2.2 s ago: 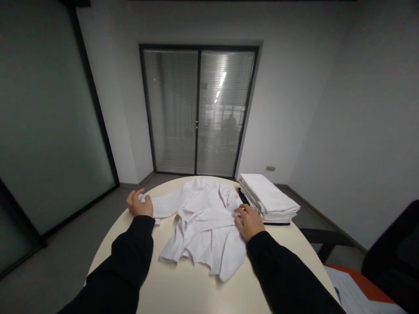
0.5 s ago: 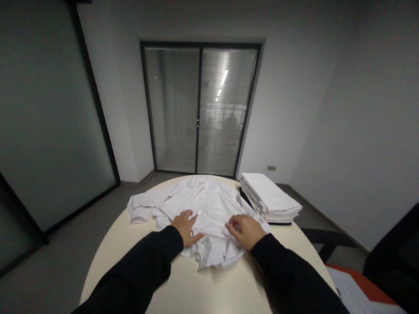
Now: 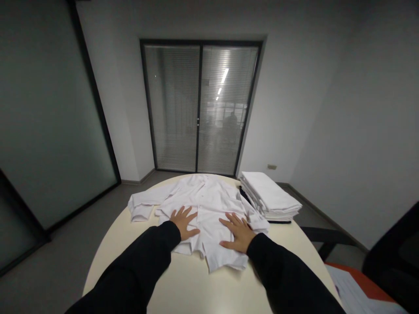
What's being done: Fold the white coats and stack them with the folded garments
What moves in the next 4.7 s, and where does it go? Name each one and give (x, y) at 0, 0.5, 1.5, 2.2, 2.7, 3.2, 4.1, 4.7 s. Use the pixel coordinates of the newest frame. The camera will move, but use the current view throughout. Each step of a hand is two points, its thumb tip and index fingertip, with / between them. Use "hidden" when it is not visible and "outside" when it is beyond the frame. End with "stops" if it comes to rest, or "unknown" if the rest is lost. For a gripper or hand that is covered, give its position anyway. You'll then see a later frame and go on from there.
white button-up coat: (204, 218) (205, 225) (203, 224) (204, 228) stops
left hand: (199, 230)/(197, 213) (186, 259)/(193, 222) (224, 272)/(219, 269) (223, 307)/(229, 271) (228, 309)/(234, 299) (196, 228)/(199, 221) (195, 253)/(194, 215) (195, 251)/(196, 217)
right hand: (221, 247)/(221, 220) (233, 264)/(229, 223) (228, 230)/(222, 225) (231, 261)/(226, 225) (235, 270)/(225, 224) (217, 267)/(212, 228) (212, 259)/(214, 222) (218, 223)/(225, 208)

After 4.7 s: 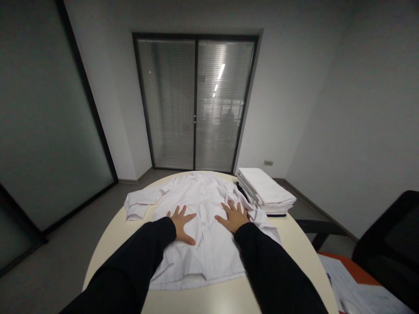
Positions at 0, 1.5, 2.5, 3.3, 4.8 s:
left hand: (194, 245)/(194, 213) (195, 215)/(190, 213) (190, 224)/(191, 210) (203, 232)/(206, 217) (224, 256)/(228, 230)
right hand: (215, 218)/(223, 204) (149, 310)/(145, 288) (157, 313)/(154, 282) (192, 261)/(193, 248) (242, 205)/(237, 198)

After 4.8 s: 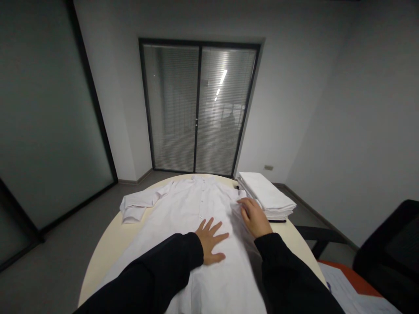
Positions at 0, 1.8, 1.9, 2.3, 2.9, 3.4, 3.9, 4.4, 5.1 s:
left hand: (225, 260)/(229, 234) (150, 191)/(156, 179) (173, 191)/(171, 179) (188, 217)/(186, 196) (188, 193)/(189, 194) (221, 216)/(224, 215) (175, 219)/(182, 209) (169, 208)/(174, 201) (164, 200)/(165, 200)
right hand: (243, 209)/(238, 202) (225, 236)/(225, 219) unknown

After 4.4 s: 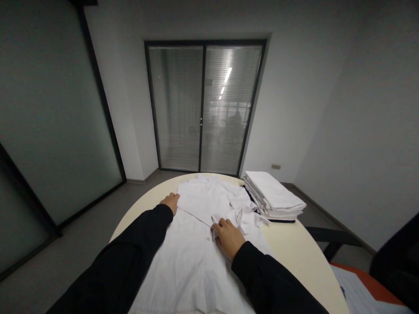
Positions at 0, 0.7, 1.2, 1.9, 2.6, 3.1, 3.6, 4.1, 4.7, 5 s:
white button-up coat: (206, 239) (206, 238) (207, 239) (207, 240) (204, 235) (196, 226) stops
left hand: (175, 205)/(179, 199) (171, 198)/(171, 198) unknown
right hand: (220, 235)/(213, 229) (253, 249)/(232, 232) (234, 261)/(226, 237) (223, 242)/(227, 238) (219, 212)/(219, 210) (190, 186)/(191, 183) (183, 187)/(188, 183) (194, 171)/(193, 174) (188, 171)/(189, 167) (188, 180)/(188, 172)

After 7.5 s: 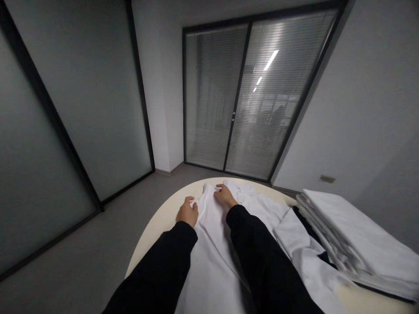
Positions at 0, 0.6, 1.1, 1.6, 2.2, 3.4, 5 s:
white button-up coat: (227, 256) (239, 272) (245, 282) (248, 277) (248, 266) (250, 281) (251, 280)
left hand: (195, 204)/(194, 200) (195, 215)/(194, 205) (194, 218)/(192, 215) (205, 200)/(201, 197) (206, 192)/(206, 192) (207, 205)/(201, 211) (206, 210)/(204, 211)
right hand: (215, 193)/(216, 185) (232, 221)/(231, 207) (251, 253)/(255, 227) (257, 262)/(259, 234) (263, 258)/(263, 236) (296, 261)/(296, 262) (313, 267)/(312, 264)

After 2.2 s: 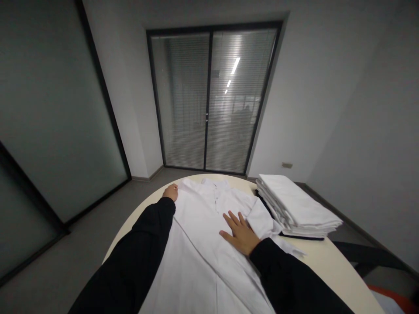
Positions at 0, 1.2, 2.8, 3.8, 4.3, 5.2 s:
white button-up coat: (213, 242) (214, 253) (215, 252) (217, 259) (216, 257) (216, 255)
left hand: (177, 188)/(178, 189) (177, 199)/(173, 205) (177, 204)/(176, 205) (217, 232)/(215, 215) (209, 232)/(214, 218) (173, 202)/(173, 204)
right hand: (221, 232)/(224, 215) (244, 227)/(246, 228) (256, 229)/(258, 228) (279, 263)/(288, 268) (275, 251)/(286, 252) (265, 238)/(265, 241)

